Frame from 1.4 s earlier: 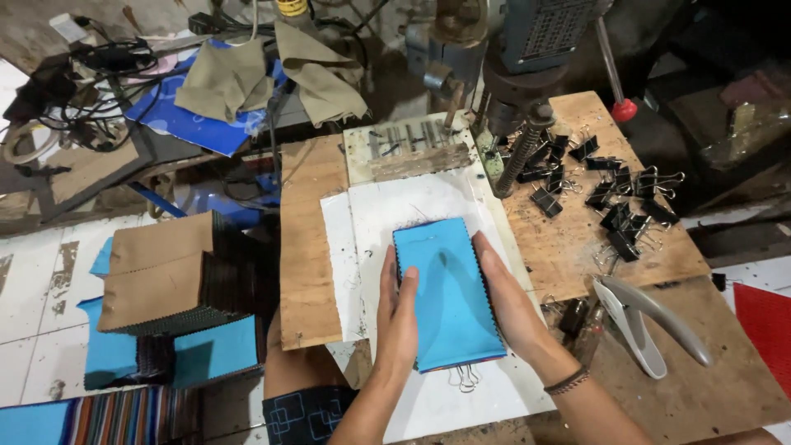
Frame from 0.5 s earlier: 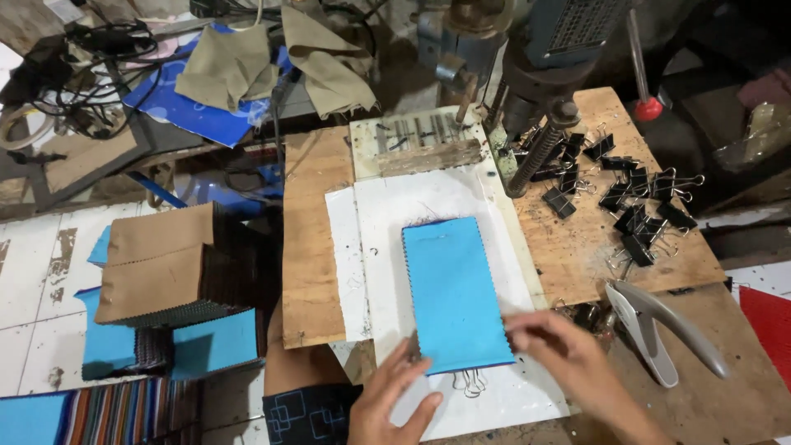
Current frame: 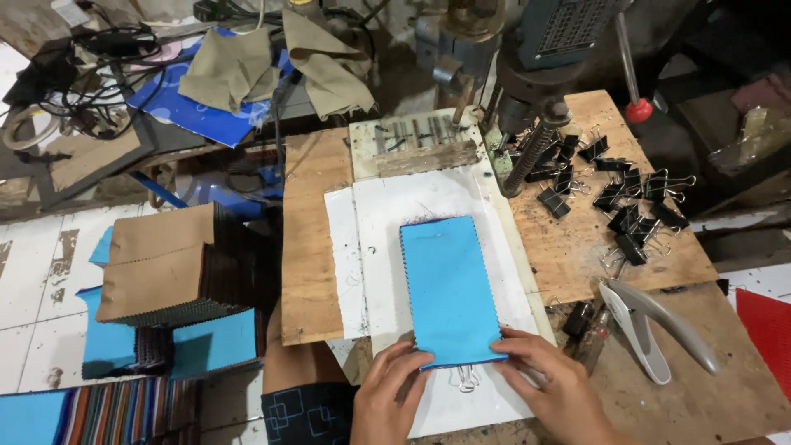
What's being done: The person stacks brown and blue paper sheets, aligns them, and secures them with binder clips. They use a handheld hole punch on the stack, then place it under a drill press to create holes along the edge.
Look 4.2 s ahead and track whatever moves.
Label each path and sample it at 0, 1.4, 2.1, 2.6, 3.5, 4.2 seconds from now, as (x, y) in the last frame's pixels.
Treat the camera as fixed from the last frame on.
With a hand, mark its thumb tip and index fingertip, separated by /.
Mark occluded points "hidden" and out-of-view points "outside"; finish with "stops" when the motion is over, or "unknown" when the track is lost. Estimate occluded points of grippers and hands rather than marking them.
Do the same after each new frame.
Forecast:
blue-topped stack of swatches: (451, 292) (459, 330) (451, 338) (454, 336) (480, 348) (466, 343)
grey and white plier-style hand tool: (649, 321) (429, 319) (443, 317) (448, 313) (521, 295) (462, 323)
left hand: (426, 377)/(433, 356) (396, 312)/(391, 308) (404, 298)/(413, 306) (413, 286)/(418, 288) (462, 245)/(472, 251) (387, 313)/(387, 301)
right hand: (501, 376)/(493, 347) (440, 334)/(426, 296) (470, 335)/(441, 292) (464, 340)/(457, 286) (510, 311)/(536, 330) (475, 352)/(481, 321)

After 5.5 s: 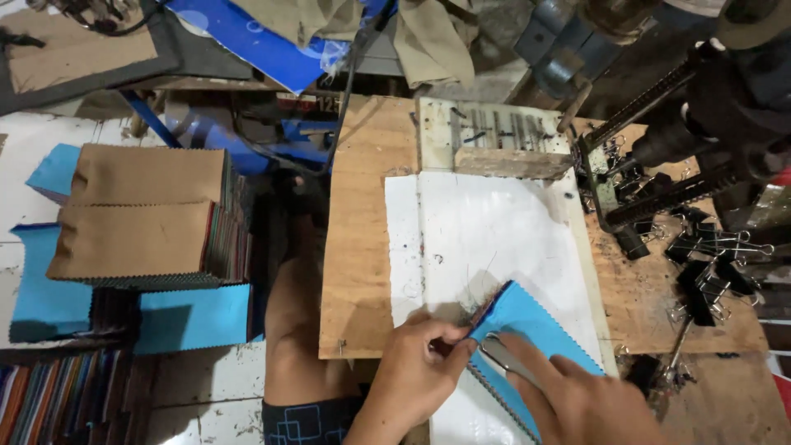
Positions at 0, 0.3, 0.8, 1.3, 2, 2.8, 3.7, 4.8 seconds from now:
blue-topped stack of swatches: (538, 352) (551, 363) (570, 376) (573, 379) (580, 406) (600, 369) (585, 344) (570, 290)
grey and white plier-style hand tool: (513, 362) (506, 369) (497, 367) (496, 362) (636, 343) (732, 371) stops
left hand: (473, 341)/(470, 340) (472, 341)/(469, 344) (480, 346)/(483, 336) (486, 340)/(489, 336) (431, 303)/(413, 283) (552, 357)/(490, 290) (523, 430)/(536, 373) (515, 368)/(504, 326)
right hand: (516, 380)/(500, 332) (516, 393)/(506, 337) (516, 393)/(517, 345) (523, 399)/(520, 347) (682, 373)/(650, 319) (629, 405)/(603, 395) outside/(575, 413) (613, 316)/(618, 295)

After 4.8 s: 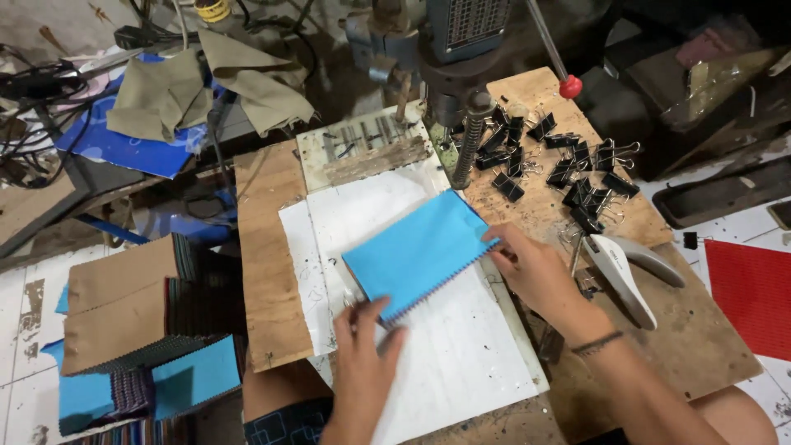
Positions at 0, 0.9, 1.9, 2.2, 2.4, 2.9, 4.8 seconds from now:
blue-topped stack of swatches: (420, 253) (404, 187) (406, 187) (407, 188) (409, 188) (405, 187) (397, 188)
drill press feed handle with red knobs: (549, 43) (549, 43) (549, 43) (549, 43) (549, 43) (549, 43) outside
left hand: (407, 334)/(389, 302) (370, 242)/(355, 213) (368, 241)/(357, 216) (368, 243)/(356, 215) (370, 242)/(357, 215) (369, 240)/(357, 215) (431, 185)/(425, 159)
right hand: (493, 261)/(489, 241) (469, 207)/(470, 178) (468, 163)/(450, 161) (469, 165)/(453, 160) (482, 186)/(470, 170) (468, 208)/(469, 182) (612, 35)/(601, 68)

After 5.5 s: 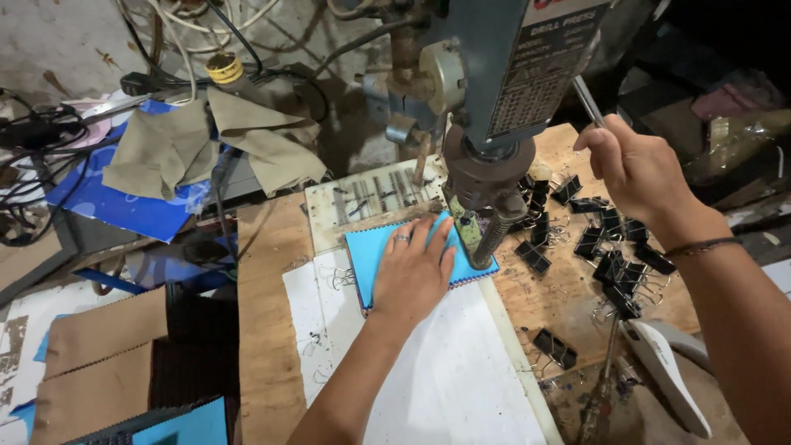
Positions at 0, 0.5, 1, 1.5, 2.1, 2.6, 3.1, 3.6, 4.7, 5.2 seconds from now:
blue-topped stack of swatches: (418, 257) (413, 258) (410, 256) (406, 256) (407, 255) (404, 255) (406, 255) (405, 254) (394, 250) (394, 250)
brown-handled screwdriver: (606, 381) (606, 381) (606, 381) (606, 381) (606, 381) (606, 381) (606, 381) (606, 381) (606, 381) (528, 383)
drill press feed handle with red knobs: (591, 105) (585, 114) (581, 116) (578, 120) (580, 125) (582, 125) (583, 125) (584, 125) (581, 126) (576, 126)
right hand: (599, 134)/(581, 150) (563, 121)/(557, 155) (561, 123)/(548, 149) (567, 129)/(587, 141) (565, 124)/(582, 137) (549, 118)/(576, 142) (550, 116)/(575, 138) (550, 116)/(572, 136) (550, 118)/(571, 135) (557, 124)/(575, 135)

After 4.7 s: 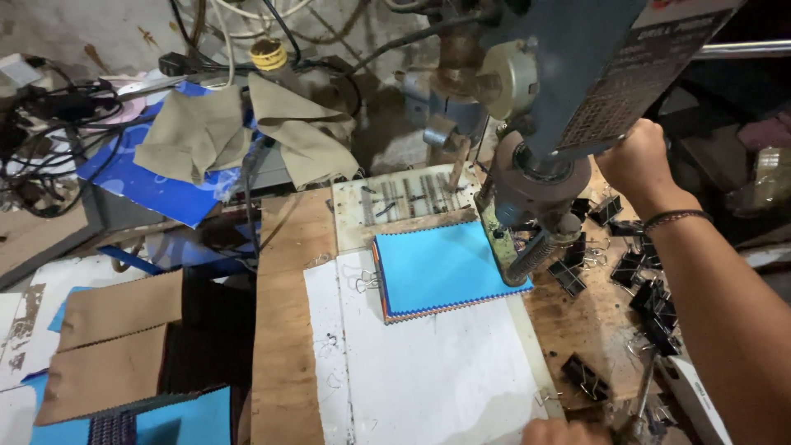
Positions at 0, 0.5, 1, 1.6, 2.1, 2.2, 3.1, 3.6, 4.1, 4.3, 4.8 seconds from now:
brown-handled screwdriver: (640, 413) (561, 410) (489, 408) (408, 244) (419, 229) (420, 230) (463, 376) (476, 397) stops
drill press feed handle with red knobs: (633, 143) (627, 142) (625, 140) (626, 142) (627, 142) (628, 142) (628, 141) (618, 134) outside outside outside
right hand: (599, 132)/(623, 152) (606, 139)/(627, 152) (609, 142)/(624, 150) (608, 141)/(625, 153) (610, 141)/(626, 154) (610, 141)/(626, 154) (601, 137)/(620, 153) (604, 143)/(621, 141) outside outside outside/(696, 38)

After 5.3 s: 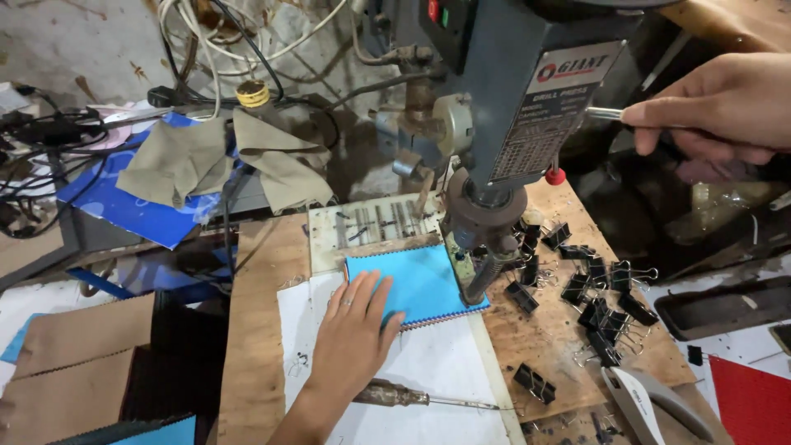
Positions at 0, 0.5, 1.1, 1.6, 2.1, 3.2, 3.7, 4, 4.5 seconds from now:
brown-handled screwdriver: (424, 398) (424, 398) (424, 398) (424, 398) (424, 398) outside outside stops
drill press feed handle with red knobs: (624, 115) (620, 122) (616, 126) (612, 131) (620, 143) (598, 141) stops
left hand: (405, 316)/(390, 281) (402, 315)/(388, 281) (402, 316)/(390, 281) (402, 316)/(390, 281) (402, 316)/(389, 281) (503, 405)/(471, 353) (456, 349)/(445, 309) (425, 329)/(385, 270) (417, 325)/(387, 269)
right hand: (622, 114)/(652, 162) (623, 116)/(663, 166) (621, 115)/(661, 173) (624, 127)/(666, 181) (626, 122)/(647, 187) (600, 154)/(630, 192) (599, 154)/(622, 184) (600, 155)/(618, 186) (598, 158)/(609, 187)

